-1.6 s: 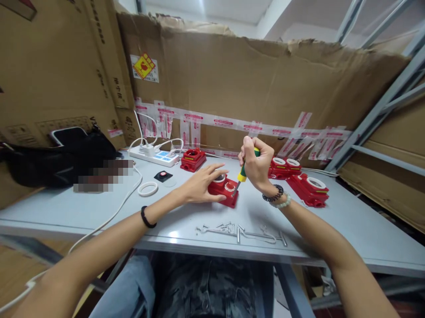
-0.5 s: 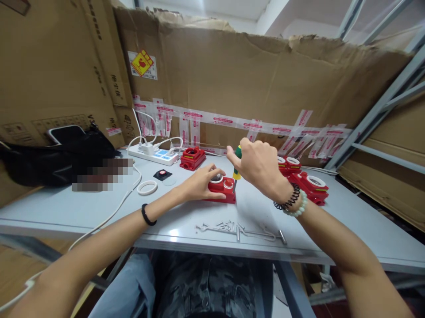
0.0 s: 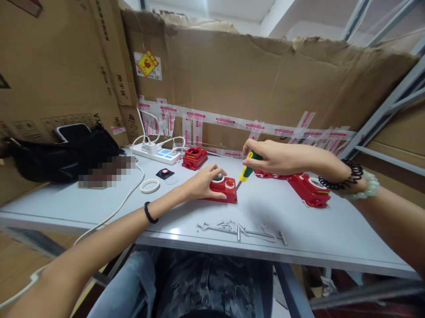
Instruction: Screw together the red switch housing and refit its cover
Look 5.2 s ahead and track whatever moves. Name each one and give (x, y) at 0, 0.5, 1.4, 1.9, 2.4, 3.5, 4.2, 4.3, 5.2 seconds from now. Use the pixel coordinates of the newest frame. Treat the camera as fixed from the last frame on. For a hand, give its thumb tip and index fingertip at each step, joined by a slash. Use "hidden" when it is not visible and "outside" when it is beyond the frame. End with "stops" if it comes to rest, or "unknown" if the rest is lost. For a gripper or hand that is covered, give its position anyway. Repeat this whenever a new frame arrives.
green and yellow screwdriver: (247, 170) (243, 166) (245, 167) (244, 166) (246, 165) (247, 166) (243, 164) (244, 163) (239, 182)
right hand: (244, 164)/(248, 162) (242, 165)/(240, 160) (242, 167)/(238, 160) (241, 164)/(240, 153) (242, 155)/(241, 146) (245, 158)/(241, 145) (240, 162)/(241, 153) (241, 159)/(241, 153) (237, 172)/(234, 164)

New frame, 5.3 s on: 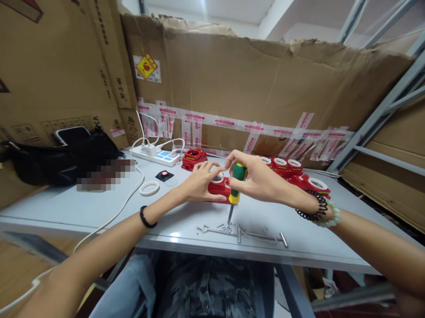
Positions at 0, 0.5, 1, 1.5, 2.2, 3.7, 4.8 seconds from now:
green and yellow screwdriver: (236, 187) (240, 181) (266, 167) (263, 164) (272, 178) (281, 186) hidden
red switch housing cover: (222, 185) (222, 185) (222, 185) (224, 173) (238, 151) (252, 158) (256, 182)
white threaded ring: (217, 178) (217, 178) (217, 178) (215, 167) (228, 146) (241, 154) (241, 175)
black square insert: hidden hidden hidden hidden (214, 179) (166, 175) (168, 176)
left hand: (225, 199)/(226, 173) (233, 226)/(225, 217) (226, 195)/(227, 181) (220, 183)/(220, 162) (219, 186)/(214, 144) (159, 178)/(170, 168) (237, 190)/(244, 174)
right hand: (233, 180)/(229, 171) (238, 173)/(234, 162) (268, 153)/(270, 142) (263, 139)/(263, 138) (248, 142)/(259, 156) (261, 149)/(266, 161) unknown

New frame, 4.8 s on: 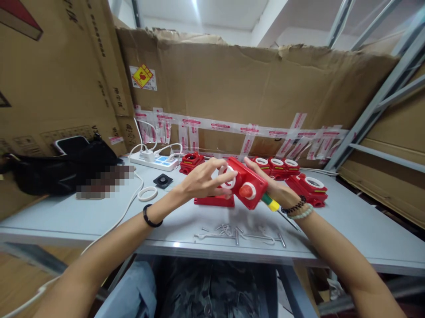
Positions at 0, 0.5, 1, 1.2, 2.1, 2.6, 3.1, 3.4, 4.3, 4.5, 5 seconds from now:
green and yellow screwdriver: hidden hidden hidden (253, 178) (251, 178) (249, 178) (251, 177) (250, 176) (245, 178) (245, 180) (250, 178)
red switch housing cover: (240, 183) (240, 194) (229, 178) (236, 169) (235, 172) (230, 178) (234, 174) (234, 174) (228, 178) (227, 179) (235, 172)
white threaded ring: (227, 177) (224, 186) (220, 175) (227, 168) (225, 172) (221, 174) (225, 173) (224, 172) (166, 168) (143, 188) (144, 189)
left hand: (230, 191)/(236, 175) (227, 202)/(233, 178) (219, 159)/(225, 174) (223, 172)/(227, 156) (225, 187)/(227, 161) (224, 170)/(224, 167) (224, 188)/(228, 161) (225, 183)/(226, 163) (176, 171)/(176, 163) (153, 187)/(155, 180) (182, 188)/(187, 171)

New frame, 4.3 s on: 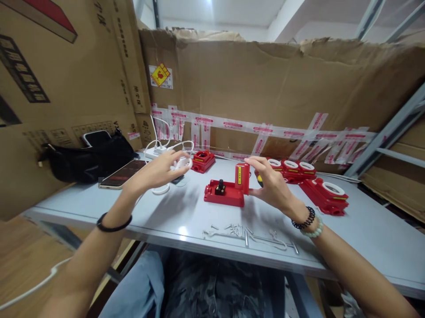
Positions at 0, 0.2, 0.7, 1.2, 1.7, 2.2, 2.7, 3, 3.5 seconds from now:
green and yellow screwdriver: (260, 179) (260, 181) (266, 180) (277, 192) (274, 198) (273, 200) hidden hidden hidden
red switch housing cover: (242, 178) (241, 179) (250, 172) (232, 166) (226, 166) (232, 174) (227, 181) stops
white threaded ring: (182, 164) (159, 182) stops
left hand: (190, 168)/(190, 160) (167, 182)/(169, 176) (196, 185)/(200, 169) (229, 186)/(235, 154) (223, 188)/(229, 160) (225, 188)/(235, 155) (225, 178)/(225, 176) (223, 187)/(221, 186) (223, 195)/(229, 174)
right hand: (244, 187)/(245, 161) (243, 188)/(244, 161) (243, 189)/(255, 153) (246, 184)/(258, 150) (243, 191)/(246, 161) (244, 179)/(247, 178) (242, 182)/(243, 184) (239, 200)/(240, 180) (241, 200)/(241, 173)

